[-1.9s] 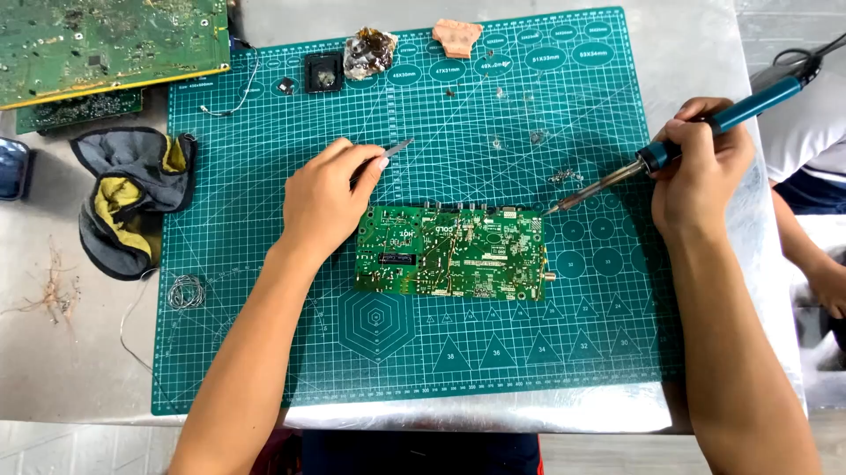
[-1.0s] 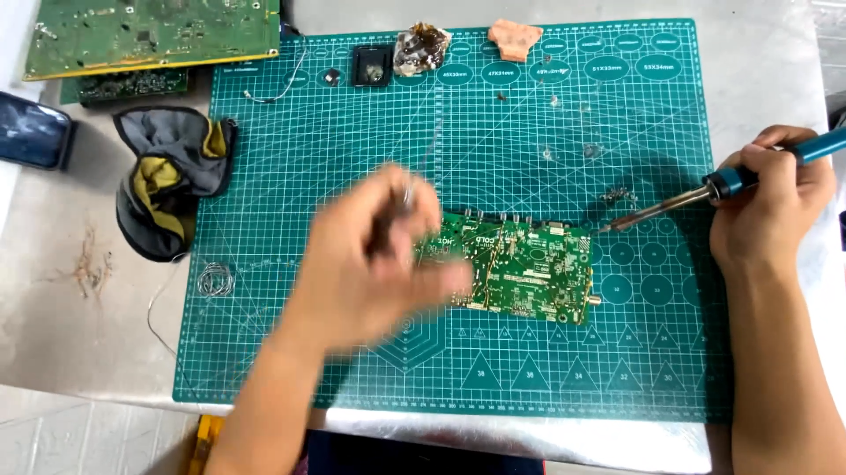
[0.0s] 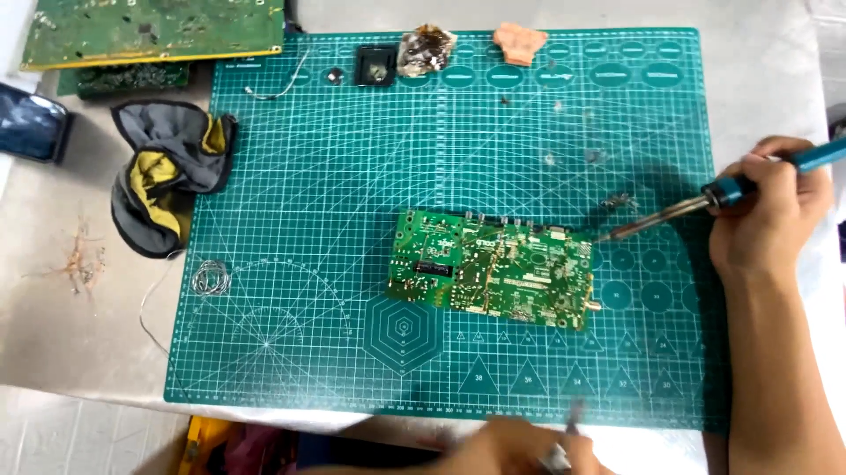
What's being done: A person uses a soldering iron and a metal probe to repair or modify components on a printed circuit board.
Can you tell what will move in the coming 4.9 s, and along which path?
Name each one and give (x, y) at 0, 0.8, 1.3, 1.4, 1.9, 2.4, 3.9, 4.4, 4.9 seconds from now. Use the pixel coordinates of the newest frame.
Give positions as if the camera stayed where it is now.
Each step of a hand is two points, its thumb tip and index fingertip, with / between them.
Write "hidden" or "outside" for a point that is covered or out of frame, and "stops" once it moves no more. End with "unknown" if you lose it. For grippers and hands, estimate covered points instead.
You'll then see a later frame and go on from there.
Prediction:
thin metal blade probe: (560, 451) (394, 167) (401, 170) (403, 168) (403, 176) (407, 182) (408, 188) stops
left hand: (576, 451)/(563, 447) (417, 165)/(406, 166) (419, 171)/(415, 163) (417, 168)/(411, 165) (423, 170)/(417, 178) (428, 178)/(417, 187) stops
right hand: (749, 156)/(758, 160) (770, 149)/(771, 153) (760, 148)/(744, 178) (757, 149)/(751, 186) (750, 155)/(740, 181) stops

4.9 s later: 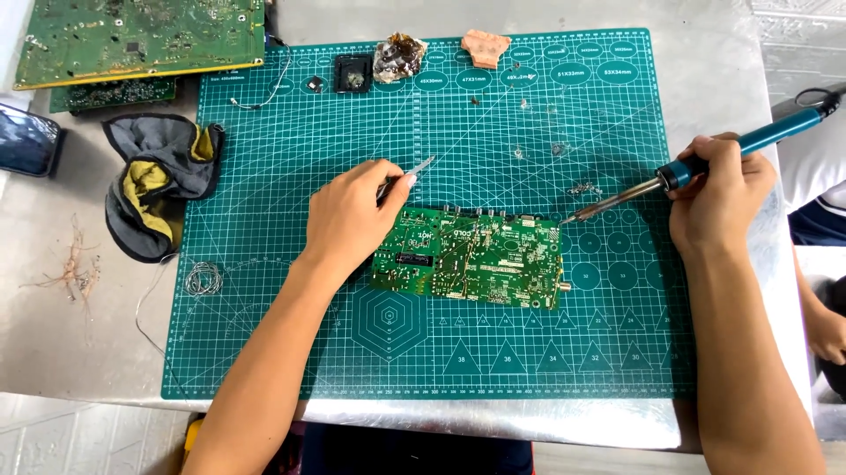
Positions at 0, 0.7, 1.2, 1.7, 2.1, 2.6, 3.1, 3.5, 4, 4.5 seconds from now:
teal-handled soldering iron: (685, 173) (684, 167) (684, 167) (687, 160) (683, 142) (689, 143) (686, 144) stops
thin metal blade probe: (389, 186) (389, 186) (389, 184) (390, 187) (406, 171) (440, 104) (446, 100) (440, 106) stops
left hand: (410, 177)/(403, 187) (409, 178)/(404, 187) (411, 179)/(404, 189) (410, 181)/(405, 190) (421, 174)/(423, 159) (458, 102)/(457, 109) (472, 100)/(480, 88) (467, 100)/(474, 83) (467, 106)/(475, 95) (461, 103)/(475, 81)
right hand: (701, 142)/(696, 165) (703, 135)/(695, 163) (704, 137)/(695, 163) (710, 130)/(693, 152) (710, 125)/(709, 151) stops

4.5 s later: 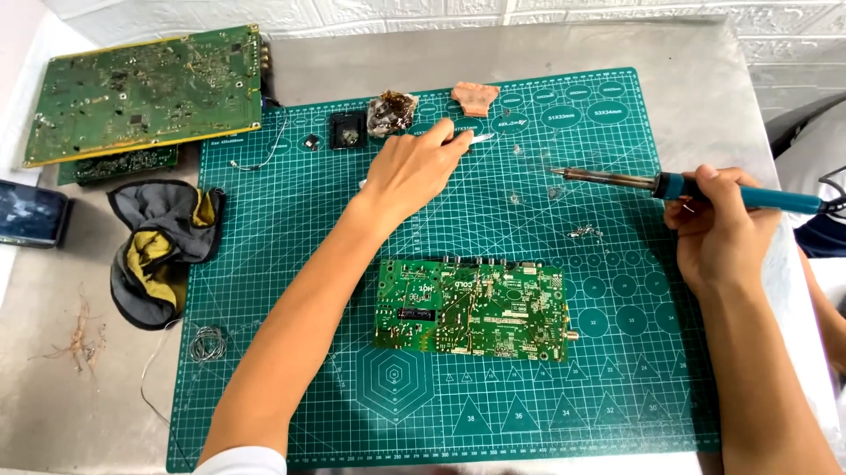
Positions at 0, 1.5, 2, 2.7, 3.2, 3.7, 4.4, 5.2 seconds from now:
teal-handled soldering iron: (678, 186) (677, 186) (676, 188) (675, 188) (675, 188) (678, 188) (695, 172) (695, 172)
thin metal blade probe: (431, 156) (434, 159) (432, 158) (432, 160) (435, 158) (447, 161) (446, 161) (446, 141)
left hand: (454, 152)/(466, 131) (456, 152)/(467, 139) (451, 152)/(462, 135) (459, 151)/(460, 139) (464, 150)/(454, 134) (448, 153)/(447, 163) (443, 155)/(453, 153) (459, 150)/(443, 151)
right hand: (703, 168)/(705, 194) (702, 168)/(703, 194) (701, 168)/(700, 195) (701, 170)/(701, 193) (701, 168)/(702, 194) (702, 166)/(701, 196) (723, 157)/(708, 170) (723, 159)/(713, 175)

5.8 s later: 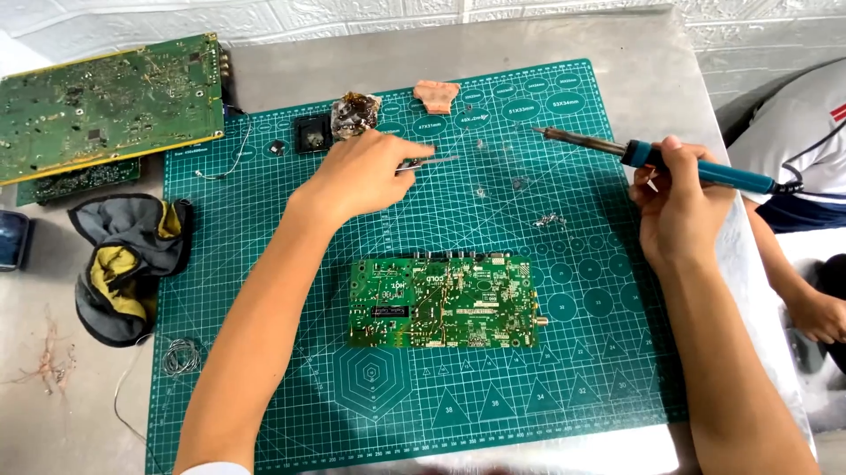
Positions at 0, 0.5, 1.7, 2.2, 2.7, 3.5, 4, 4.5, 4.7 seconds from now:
thin metal blade probe: (394, 169) (391, 175) (407, 195) (421, 206) (413, 149) (397, 207) (355, 219) stops
left hand: (401, 171)/(432, 153) (396, 176)/(422, 163) (411, 197)/(431, 167) (422, 207)/(441, 189) (433, 154)/(412, 145) (417, 208)/(418, 207) (377, 214)/(376, 220) (377, 209)/(378, 213) (379, 210)/(377, 213)
right hand: (670, 139)/(672, 165) (670, 140)/(671, 166) (671, 140)/(670, 166) (669, 139)/(668, 166) (670, 138)/(668, 163) (665, 145)/(656, 160) stops

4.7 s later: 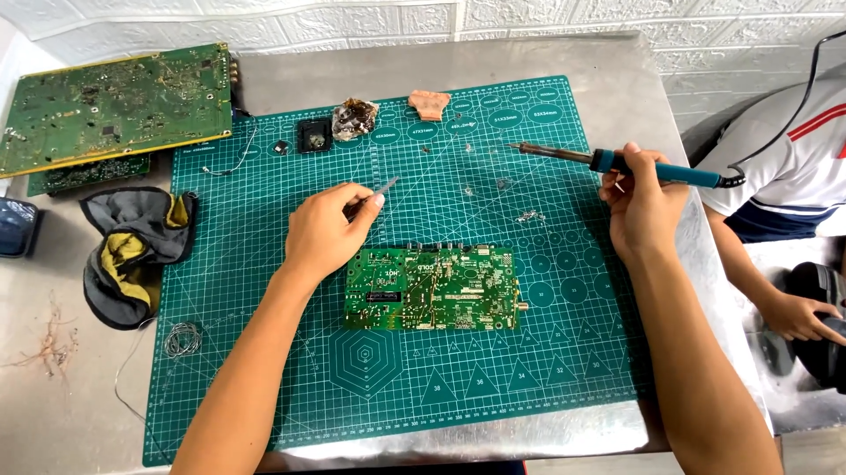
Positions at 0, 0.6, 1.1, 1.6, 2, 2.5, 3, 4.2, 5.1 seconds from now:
thin metal blade probe: (357, 206) (353, 209) (344, 212) (340, 217) (324, 216) (325, 218) (337, 224) (323, 228) (334, 226)
left hand: (378, 202)/(376, 207) (373, 199)/(367, 219) (349, 194)/(349, 230) (345, 195)/(352, 228) (328, 193)/(346, 234) (336, 201)/(350, 232) (359, 206)/(344, 239) (336, 197)/(345, 237) (352, 199)/(348, 239)
right hand: (631, 146)/(622, 161) (631, 144)/(623, 159) (629, 145)/(622, 162) (628, 147)/(623, 163) (628, 147)/(629, 170) (628, 148)/(628, 173) (628, 147)/(627, 168) (628, 148)/(632, 174) (628, 150)/(634, 176)

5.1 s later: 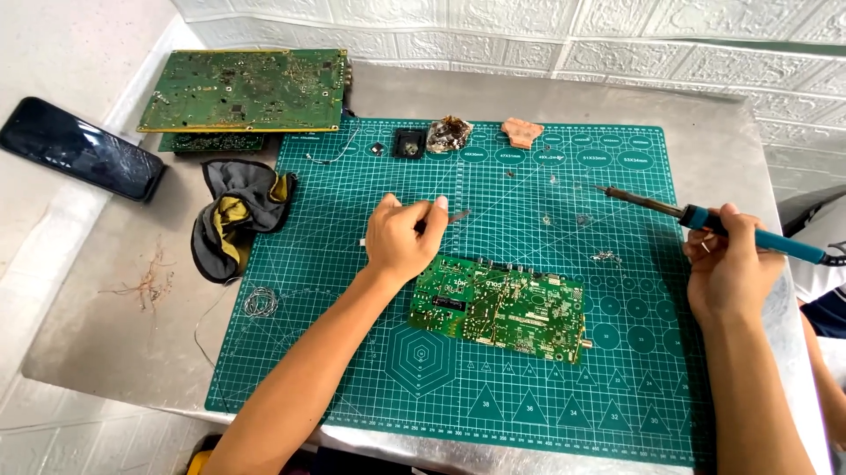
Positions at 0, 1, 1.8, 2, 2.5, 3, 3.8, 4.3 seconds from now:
thin metal blade probe: (420, 226) (424, 231) (417, 214) (413, 217) (424, 207) (429, 203) stops
left hand: (444, 205)/(429, 240) (441, 207)/(433, 237) (429, 206)/(430, 214) (438, 196)/(424, 220) (446, 213)/(433, 207) (453, 199)/(452, 183) (442, 200)/(439, 196) (444, 203)/(439, 193)
right hand: (725, 208)/(728, 235) (724, 209)/(728, 232) (724, 206)/(723, 233) (724, 205)/(724, 228) (726, 204)/(722, 231) (726, 207)/(721, 229) (723, 206)/(725, 235) (727, 211)/(713, 216)

